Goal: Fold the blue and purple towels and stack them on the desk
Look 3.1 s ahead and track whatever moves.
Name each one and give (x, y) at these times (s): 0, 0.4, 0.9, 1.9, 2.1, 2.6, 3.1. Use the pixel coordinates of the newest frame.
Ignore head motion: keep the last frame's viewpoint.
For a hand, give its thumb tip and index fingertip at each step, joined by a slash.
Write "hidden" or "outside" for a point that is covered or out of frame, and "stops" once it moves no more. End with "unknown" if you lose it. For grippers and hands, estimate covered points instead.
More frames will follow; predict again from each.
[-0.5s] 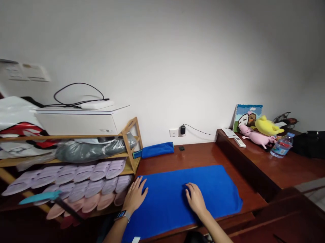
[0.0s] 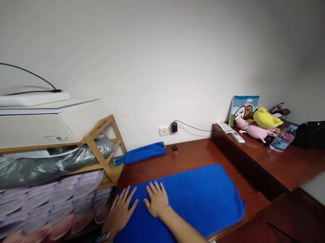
blue towel with white tag: (179, 205) (180, 204) (178, 207) (175, 208) (176, 205) (176, 202) (179, 211)
left hand: (136, 201)/(135, 188) (135, 200)/(134, 188) (136, 198)/(135, 186) (125, 237)/(134, 220) unknown
right hand: (144, 198)/(147, 185) (211, 171)/(212, 164) (216, 170)/(217, 163) (223, 190)/(221, 180) stops

